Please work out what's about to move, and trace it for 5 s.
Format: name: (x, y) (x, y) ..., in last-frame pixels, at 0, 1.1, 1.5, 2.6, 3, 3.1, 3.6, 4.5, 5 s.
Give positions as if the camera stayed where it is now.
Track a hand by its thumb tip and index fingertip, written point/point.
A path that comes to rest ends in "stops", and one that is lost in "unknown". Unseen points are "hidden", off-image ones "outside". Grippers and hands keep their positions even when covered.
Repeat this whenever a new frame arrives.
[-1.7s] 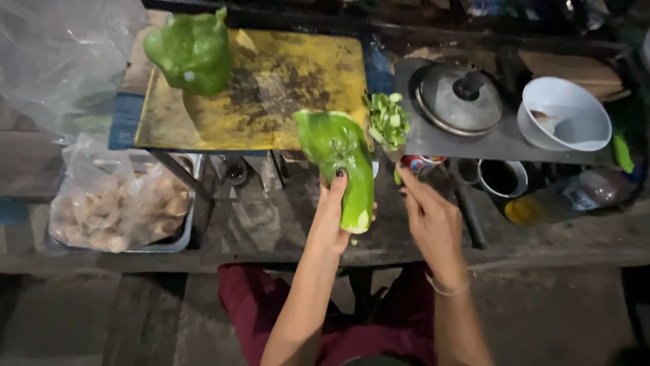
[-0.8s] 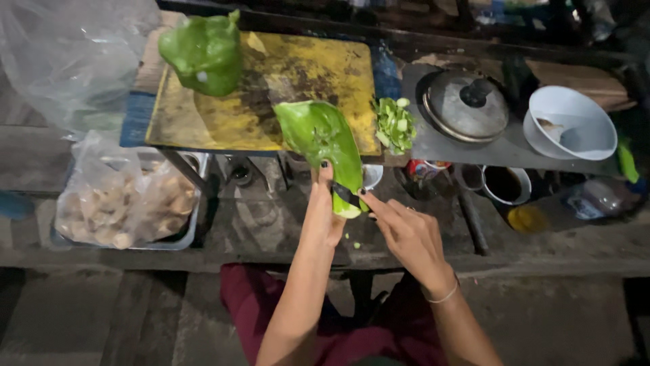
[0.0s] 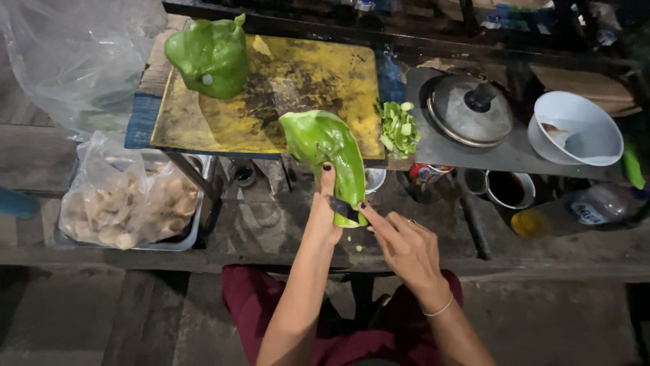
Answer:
small dark-bladed knife: (351, 213) (392, 124) (411, 123) (359, 207) (347, 166) (342, 172) (356, 188) (348, 180) (336, 171)
left hand: (326, 167)/(345, 160) (321, 159)/(359, 159) (313, 156)/(356, 159) (317, 162)/(353, 161) (324, 165)/(359, 173) (320, 165)/(360, 175) (318, 164)/(360, 176) (350, 194)/(335, 165) (342, 196)/(339, 174)
right hand: (376, 228)/(363, 204) (422, 150)/(398, 131) (422, 147)/(410, 114) (386, 227)/(368, 201) (374, 189)/(360, 166) (372, 190)/(355, 169) (386, 202)/(369, 179) (373, 193)/(359, 169) (366, 183)/(351, 161)

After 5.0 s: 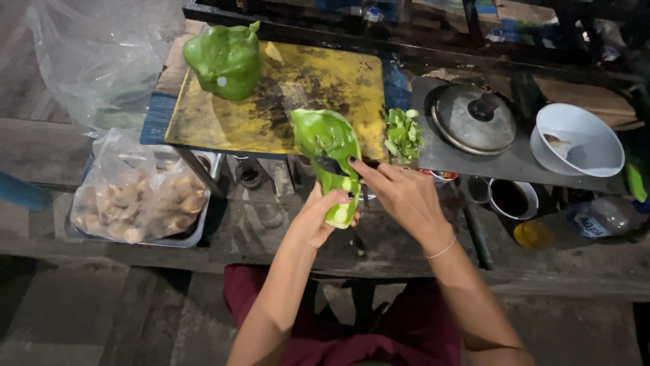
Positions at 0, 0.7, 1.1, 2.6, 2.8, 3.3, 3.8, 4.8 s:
long green papaya piece: (334, 161) (341, 148) (335, 138) (335, 135) (337, 136) (336, 140) (338, 146) (342, 152)
small dark-bladed knife: (340, 170) (405, 115) (400, 115) (413, 120) (360, 181) (356, 208) (380, 176) (389, 157)
left hand: (346, 195)/(344, 173) (352, 180)/(355, 162) (346, 163)/(358, 154) (330, 143)/(357, 147) (329, 142)/(359, 146) (332, 150)/(361, 153) (338, 158)/(363, 162) (341, 166)/(362, 165)
right hand: (370, 181)/(355, 160) (423, 144)/(408, 118) (430, 146)/(406, 113) (420, 142)/(422, 108) (386, 206)/(375, 178) (376, 229)/(364, 201) (395, 194)/(388, 169) (401, 184)/(394, 157)

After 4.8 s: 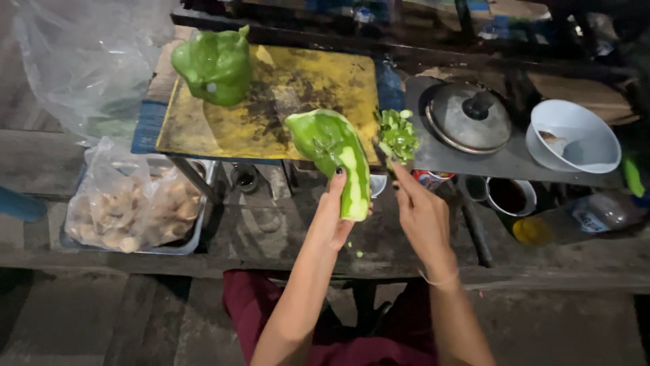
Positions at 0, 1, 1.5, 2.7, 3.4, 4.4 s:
small dark-bladed knife: (387, 163) (362, 215) (354, 197) (344, 182) (402, 127) (400, 121)
left hand: (338, 171)/(359, 171) (336, 173)/(360, 178) (332, 169)/(355, 169) (320, 151)/(353, 157) (322, 158)/(358, 174) (323, 161)/(360, 176)
right hand: (399, 190)/(392, 163) (388, 237)/(376, 210) (378, 216)/(369, 190) (367, 200)/(357, 172) (412, 146)/(407, 124) (416, 142)/(402, 112)

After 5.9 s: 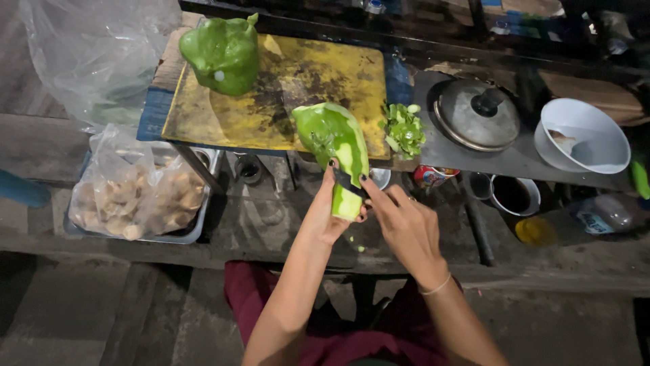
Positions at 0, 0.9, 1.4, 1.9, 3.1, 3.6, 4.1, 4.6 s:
long green papaya piece: (339, 155) (334, 155) (342, 161) (340, 160) (344, 168) (353, 177) (355, 176) (359, 184)
small dark-bladed knife: (353, 187) (352, 187) (376, 183) (427, 124) hidden (373, 201) (368, 204) (405, 121)
left hand: (328, 165)/(361, 173) (319, 157)/(354, 160) (325, 161)/(363, 179) (324, 159)/(364, 167) (337, 173)/(363, 183) (339, 179)/(373, 191) (341, 179)/(376, 193) (346, 186)/(380, 200)
right hand: (373, 203)/(365, 178) (374, 201)/(362, 181) (393, 196)/(380, 183) (415, 134)/(421, 131) (388, 185)/(380, 169) (400, 227)/(387, 197) (390, 225)/(378, 196) (419, 150)/(410, 123)

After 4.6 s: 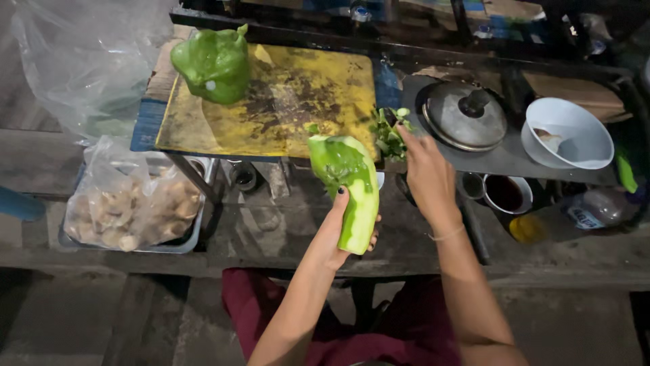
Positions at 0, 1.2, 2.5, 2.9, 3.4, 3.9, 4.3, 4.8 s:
long green papaya piece: (352, 186) (351, 186) (354, 188) (359, 178) (354, 169) (353, 169) (356, 168) (368, 181)
small dark-bladed knife: (394, 123) (411, 136) (387, 156) (400, 123) (404, 130) (368, 172) (372, 174) (416, 105)
left hand: (340, 188)/(374, 200) (334, 187)/(372, 199) (341, 192)/(374, 206) (350, 177)/(374, 195) (340, 169)/(372, 182) (346, 172)/(369, 187) (345, 172)/(368, 187) (362, 192)/(374, 197)
right hand: (408, 150)/(399, 125) (405, 144)/(418, 109) (408, 169)/(397, 157) (424, 154)/(403, 127) (415, 149)/(410, 115) (393, 193)/(378, 165) (399, 189)/(382, 164) (424, 128)/(417, 102)

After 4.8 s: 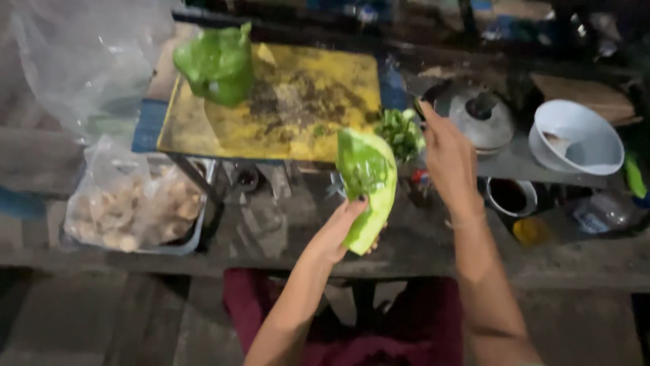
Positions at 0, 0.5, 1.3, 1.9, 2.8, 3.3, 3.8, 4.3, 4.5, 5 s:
long green papaya piece: (370, 186) (369, 187) (351, 188) (346, 192) (349, 197) (345, 191) (351, 124) (348, 130) (354, 137) (346, 129)
small dark-bladed knife: (419, 111) (420, 133) (380, 203) (364, 246) (353, 224) (350, 210) (379, 188) (357, 183) (362, 168) (354, 150)
left hand: (364, 198)/(376, 202) (358, 199)/(381, 192) (337, 192)/(342, 184) (319, 191)/(356, 191) (326, 193)/(338, 180) (323, 188)/(346, 183) (333, 118)/(346, 115) (321, 114)/(345, 113) (331, 118)/(338, 109) (322, 112)/(347, 112)
right hand: (428, 133)/(421, 108) (430, 156)/(421, 125) (395, 228)/(389, 203) (391, 266)/(375, 243) (381, 237)/(370, 219) (378, 224)/(366, 207) (398, 212)/(386, 183) (388, 206)/(372, 180) (388, 194)/(375, 167) (384, 165)/(369, 142)

